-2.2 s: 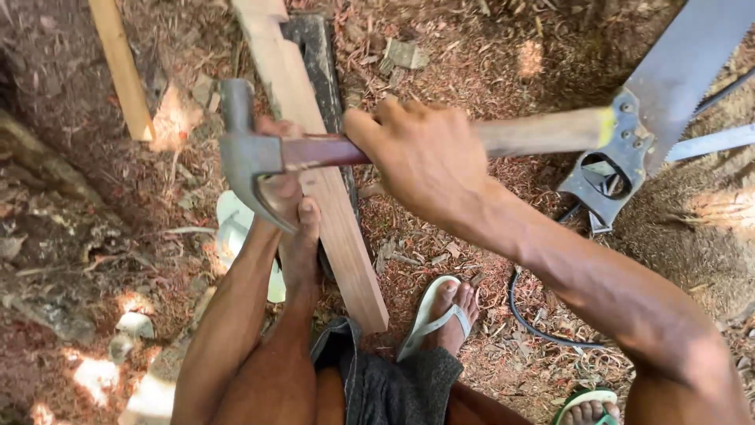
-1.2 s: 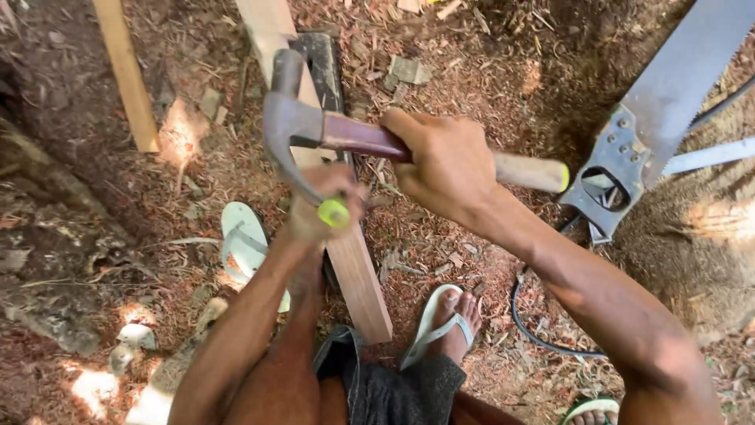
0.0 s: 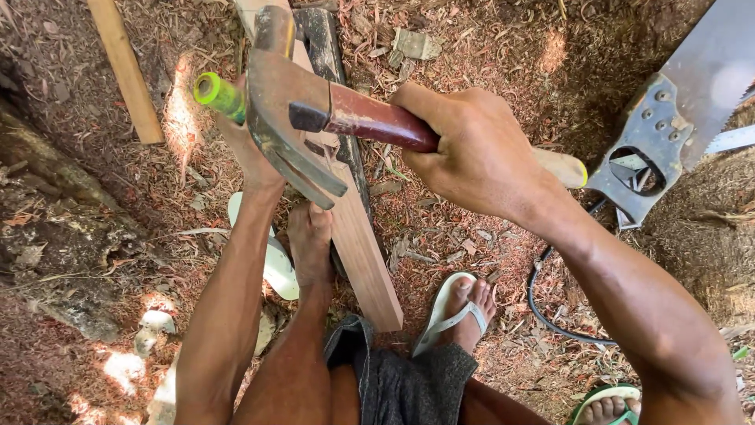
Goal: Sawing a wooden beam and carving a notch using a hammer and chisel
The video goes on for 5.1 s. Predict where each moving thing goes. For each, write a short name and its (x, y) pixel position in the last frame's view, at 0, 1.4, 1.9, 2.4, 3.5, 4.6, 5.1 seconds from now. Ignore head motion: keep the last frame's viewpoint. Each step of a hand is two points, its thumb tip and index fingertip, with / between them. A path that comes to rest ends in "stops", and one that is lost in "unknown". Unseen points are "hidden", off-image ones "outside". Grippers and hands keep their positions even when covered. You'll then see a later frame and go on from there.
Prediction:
claw hammer with red and wood handle: (395, 125) (371, 163) (365, 164) (363, 186) (400, 143) (363, 180) (379, 163)
chisel with green handle: (232, 104) (284, 197) (283, 196) (281, 174) (257, 151) hidden hidden
left hand: (263, 107)/(258, 114) (257, 153)/(280, 174) (332, 164)/(314, 168) (318, 196)/(317, 179) (296, 126)/(279, 106) (234, 150)/(278, 188) (308, 158)/(319, 156)
right hand: (416, 136)/(408, 140) (372, 156)/(392, 151) (370, 148)/(382, 148) (366, 151)/(374, 163) (417, 138)/(412, 146) (362, 179)/(376, 159) (390, 149)/(391, 159)

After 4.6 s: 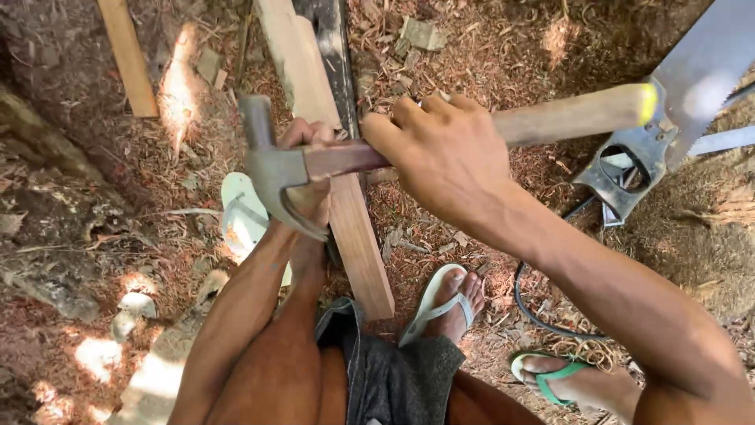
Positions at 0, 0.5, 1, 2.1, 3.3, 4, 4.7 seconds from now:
claw hammer with red and wood handle: (372, 153) (386, 140) (414, 114) (384, 178) (369, 179) (361, 175) (398, 124)
chisel with green handle: hidden hidden (251, 124) (299, 161) (296, 165) (298, 160) hidden
left hand: (243, 117)/(285, 158) (310, 137)/(320, 137) (283, 106)/(272, 130) (329, 177)/(318, 165) (324, 170)/(320, 165) (323, 158)/(317, 159) (304, 158)/(304, 153)
right hand: (370, 153)/(385, 133) (397, 126)/(398, 136) (428, 104)/(426, 121) (393, 141)/(400, 149) (358, 146)/(383, 143) (370, 129)/(380, 143) (418, 103)/(411, 123)

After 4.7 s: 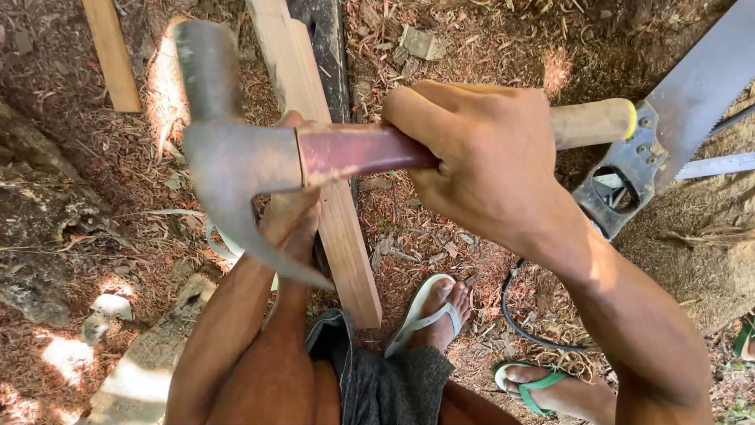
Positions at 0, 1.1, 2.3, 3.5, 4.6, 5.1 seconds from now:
claw hammer with red and wood handle: (395, 146) (419, 133) (371, 177) (396, 197) (423, 138) (363, 158)
chisel with green handle: hidden (244, 131) hidden (310, 181) (263, 163) (255, 157)
left hand: (295, 170)/(296, 163) (280, 116)/(271, 120) (299, 173)/(326, 165) (342, 153)/(341, 161) (285, 147)/(281, 155) (340, 199)/(327, 152)
right hand: (417, 125)/(409, 147) (414, 129)/(426, 143) (380, 152)/(388, 156) (392, 152)/(408, 164) (437, 138)/(412, 128) (358, 135)/(382, 139)

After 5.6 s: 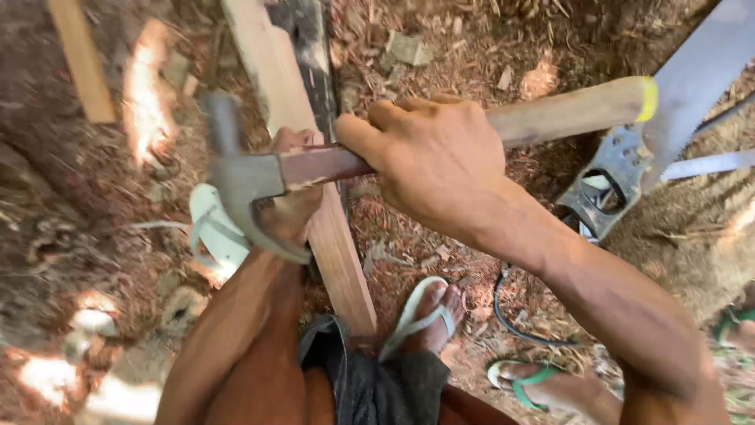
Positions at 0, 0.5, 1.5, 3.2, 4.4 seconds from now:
claw hammer with red and wood handle: (352, 159) (414, 105) (368, 157) (352, 161) (336, 210)
chisel with green handle: (232, 163) (224, 156) (280, 192) hidden (274, 186)
left hand: (342, 158)/(325, 147) (368, 203)/(353, 164) (305, 176)/(292, 129) (309, 193)/(312, 165) (249, 168)/(267, 168)
right hand: (364, 140)/(369, 138) (429, 89)/(424, 103) (377, 142)/(387, 154) (350, 148)/(371, 146) (321, 187)/(354, 166)

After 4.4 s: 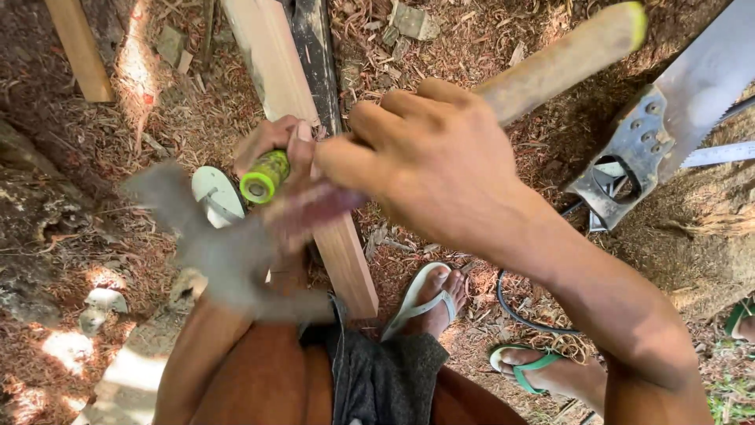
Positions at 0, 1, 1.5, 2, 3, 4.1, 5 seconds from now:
claw hammer with red and wood handle: (333, 196) (374, 152) (334, 233) (343, 182) (352, 177) (355, 155) (388, 116)
chisel with green handle: (271, 169) (200, 185) (271, 174) (235, 138) (245, 166) hidden (214, 131)
left hand: (246, 150)/(263, 150) (311, 148)/(292, 151) (251, 223)/(241, 178) (274, 134)/(246, 126) (287, 143)/(272, 165) (323, 125)/(317, 149) (255, 76)/(256, 93)
right hand: (317, 171)/(351, 150) (370, 145)/(384, 142) (305, 182)/(325, 175) (316, 142)/(357, 155) (323, 138)/(366, 154) (337, 154)/(370, 134) (390, 107)/(394, 106)

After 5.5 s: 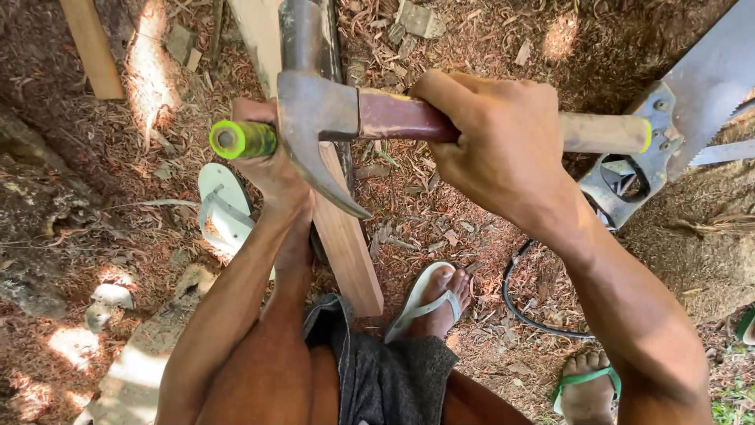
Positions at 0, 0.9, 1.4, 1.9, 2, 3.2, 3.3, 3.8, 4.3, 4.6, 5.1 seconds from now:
claw hammer with red and wood handle: (422, 119) (397, 146) (369, 190) (365, 160) (365, 154) (405, 110) (403, 112) (351, 137) (366, 134) (376, 135) (403, 117)
chisel with green handle: (257, 139) (278, 156) (291, 167) (290, 190) (291, 186) (242, 135) (241, 136) (234, 139) (229, 142) (226, 144) hidden
left hand: (297, 115)/(277, 125) (324, 108)/(312, 126) (312, 301)/(342, 178) (267, 121)/(282, 155) (316, 162)/(318, 147) (321, 134)/(308, 138) (322, 133)/(308, 138) (331, 135)/(324, 122) (327, 147)/(316, 139) (269, 118)/(263, 122) (229, 175)/(179, 167)
right hand: (454, 116)/(435, 118) (430, 132)/(405, 133) (358, 140)/(390, 151) (360, 146)/(384, 140) (368, 137)/(388, 136) (443, 102)/(421, 105) (435, 107)/(420, 106) (339, 120)/(372, 105) (339, 101)/(379, 111) (366, 115)/(390, 117) (418, 83)/(420, 111)

